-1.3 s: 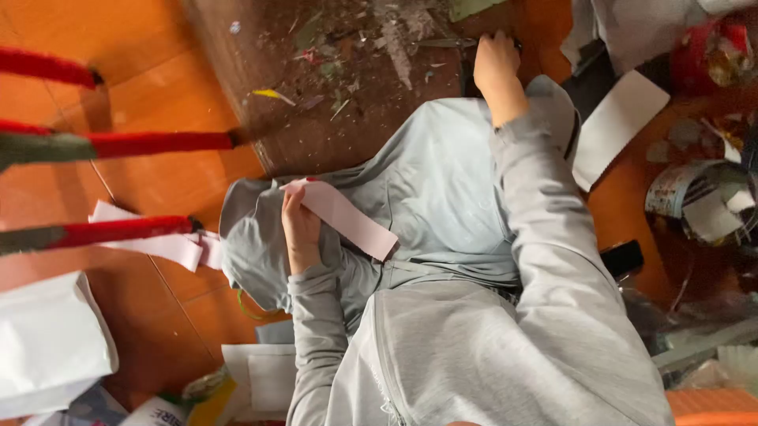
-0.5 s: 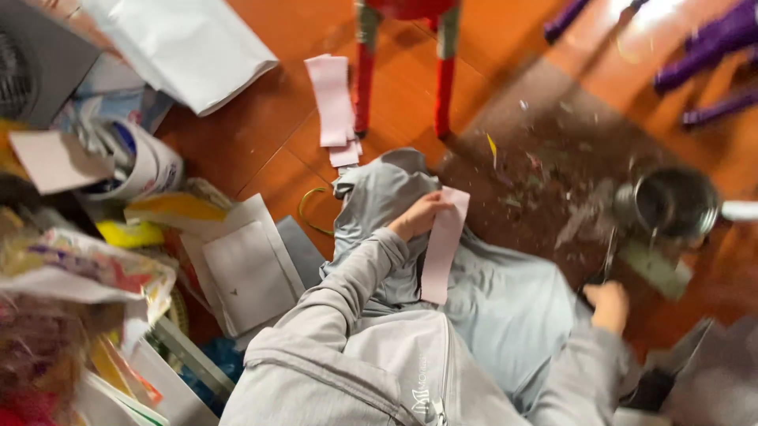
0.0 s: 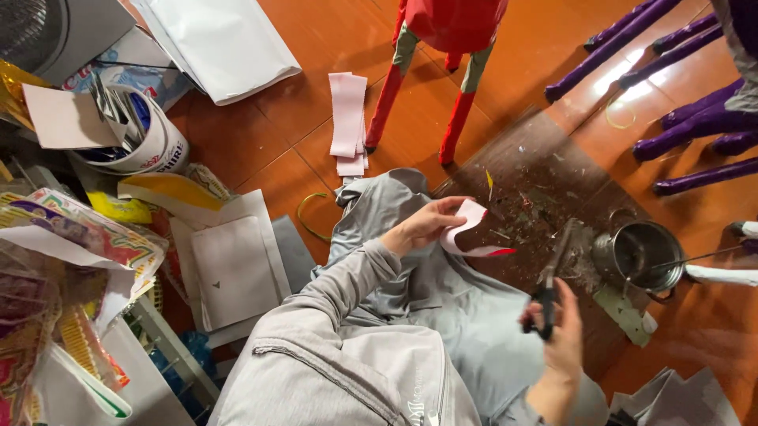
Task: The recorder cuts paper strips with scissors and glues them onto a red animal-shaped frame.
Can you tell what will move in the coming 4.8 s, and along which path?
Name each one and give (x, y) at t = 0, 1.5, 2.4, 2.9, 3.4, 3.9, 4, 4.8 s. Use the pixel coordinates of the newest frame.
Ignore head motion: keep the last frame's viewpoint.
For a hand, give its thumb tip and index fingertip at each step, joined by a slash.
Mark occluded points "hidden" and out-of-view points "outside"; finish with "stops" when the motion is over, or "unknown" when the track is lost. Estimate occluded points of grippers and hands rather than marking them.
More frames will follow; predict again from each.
black-handled scissors: (550, 284) (480, 277) (524, 267) (596, 260) (647, 302) (477, 289) (470, 291) (493, 274)
bunch of red-and-white paper strips: (464, 233) (462, 230) (477, 233) (517, 263) (563, 256) (485, 260) (478, 264) (466, 253)
left hand: (463, 219)/(472, 201) (462, 227)/(474, 218) (479, 231)/(493, 221) (500, 266)/(520, 250) (489, 240)/(492, 223) (495, 238)/(502, 241) (494, 247)/(501, 242) (485, 229)/(491, 195)
right hand: (535, 309)/(552, 278) (505, 310)/(458, 268) (521, 291)/(503, 258) (545, 268)/(577, 252) (612, 290)/(652, 282) (466, 303)/(476, 270) (463, 309)/(469, 274) (477, 296)/(484, 268)

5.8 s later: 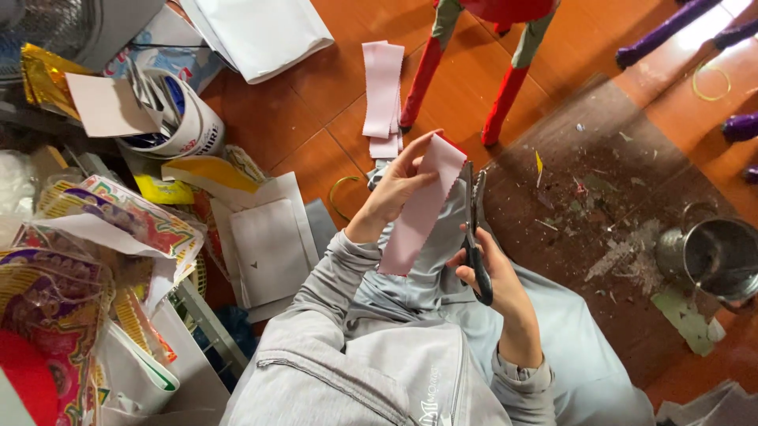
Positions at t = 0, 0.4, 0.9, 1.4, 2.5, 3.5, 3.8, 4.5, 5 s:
black-handled scissors: (474, 239) (478, 263) (475, 264) (597, 270) hidden (637, 342) stops
bunch of red-and-white paper strips: (423, 206) (428, 209) (431, 219) (429, 226) (581, 270) (550, 265) (559, 253) stops
single red-and-white paper strip: hidden hidden hidden hidden hidden (547, 250) (544, 218) (531, 220) (536, 233)
thin glue stick applicator: hidden hidden hidden hidden hidden (726, 307) (704, 294) (543, 234) (573, 234)
left hand: (437, 178)/(437, 133) (434, 199)/(465, 169) (439, 212)/(471, 190) (440, 213)/(464, 185) (526, 266)/(531, 257) (514, 252)/(518, 248) (513, 230)/(510, 228) (510, 233)/(506, 225) (509, 249)/(509, 247)
right hand: (456, 270)/(464, 228) (479, 284)/(463, 246) (497, 297)/(457, 257) (574, 282)/(595, 278) (638, 262)/(631, 248) (731, 340)/(734, 327) (714, 349)/(713, 335) (550, 282)/(557, 264) (574, 270)/(575, 258)

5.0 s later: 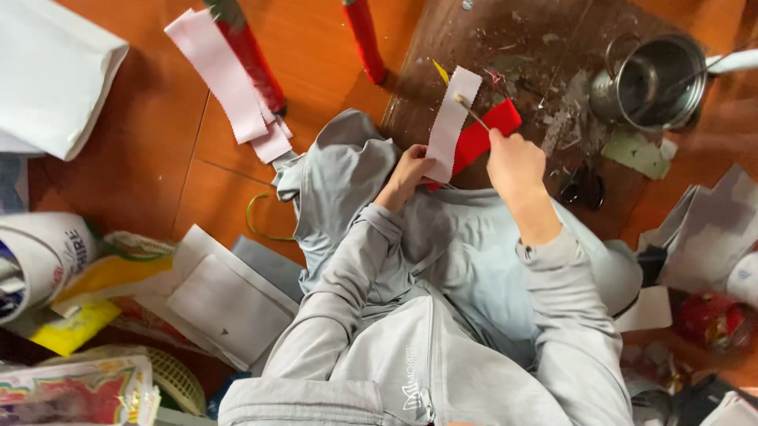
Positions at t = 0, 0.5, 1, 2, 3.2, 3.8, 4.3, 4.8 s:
single red-and-white paper strip: (451, 123) (453, 125) (451, 133) (460, 129) (399, 39) outside outside outside
thin glue stick applicator: (477, 117) (481, 189) (509, 178) hidden (664, 122) stops
left hand: (434, 155)/(435, 151) (435, 153)/(439, 156) (434, 151)/(442, 156) (440, 157)/(447, 159) (400, 161)/(423, 124) outside outside outside
right hand: (499, 146)/(494, 132) (487, 230)/(484, 216) (497, 238)/(497, 212) (571, 126)/(573, 111) (431, 28)/(381, 35) outside outside unknown

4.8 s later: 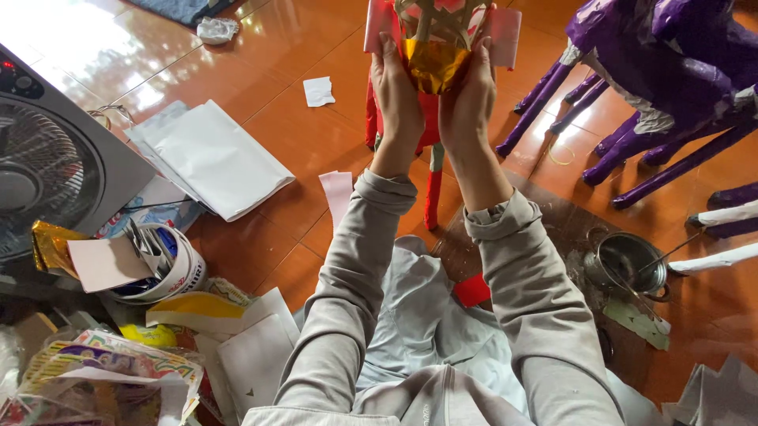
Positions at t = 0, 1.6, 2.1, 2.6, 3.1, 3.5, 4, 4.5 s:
single red-and-white paper strip: (441, 33) (437, 12) hidden hidden hidden hidden hidden hidden
red animal-shaped frame: (429, 89) (423, 89) (430, 100) (416, 110) (396, 115) (393, 114) (394, 113) (390, 124)
left hand: (384, 39)/(395, 23) (403, 33)/outside (408, 32)/outside (367, 41)/(360, 58) (365, 38)/(390, 35) (381, 35)/(400, 18) (388, 29)/(401, 24) (408, 42)/(341, 5)
right hand: (486, 45)/(471, 18) (458, 34)/outside (438, 13)/outside unknown

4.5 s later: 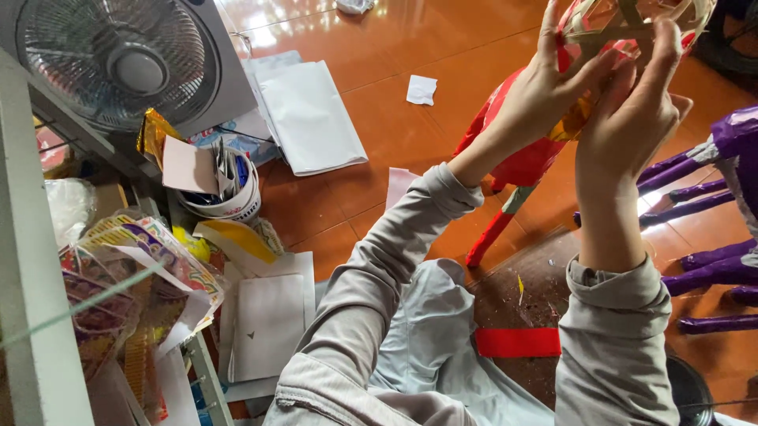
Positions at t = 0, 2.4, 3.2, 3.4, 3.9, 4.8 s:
bunch of red-and-white paper strips: (518, 342) (518, 342) (518, 342) (518, 342) (518, 342) (500, 319)
red animal-shaped frame: (539, 136) (348, 163) (366, 146) stops
left hand: (605, 61)/outside (357, 256)/(351, 251) (430, 229)/(425, 228) (394, 213)/(393, 208) (450, 251)/(450, 247) (470, 326)/(465, 308)

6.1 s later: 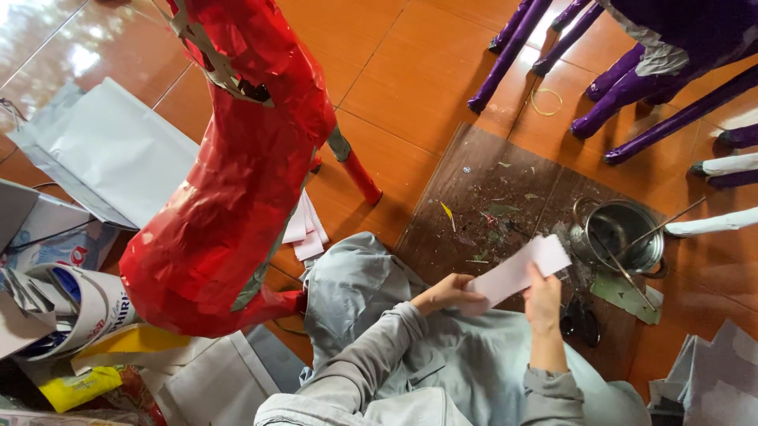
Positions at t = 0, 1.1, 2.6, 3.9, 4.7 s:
bunch of red-and-white paper strips: (515, 273) (488, 277) (483, 248) (496, 256) (493, 258)
thin glue stick applicator: (623, 271) (603, 261) (482, 262) (487, 231) (493, 254)
left hand: (483, 299)/(483, 292) (455, 280)/(457, 271) (446, 251)/(456, 256) (456, 278)/(462, 283) (453, 278)/(460, 283)
right hand: (530, 261)/(522, 261) (608, 279)/(610, 274) (498, 308)/(490, 288) (488, 268)/(486, 252) (501, 296)/(500, 273)

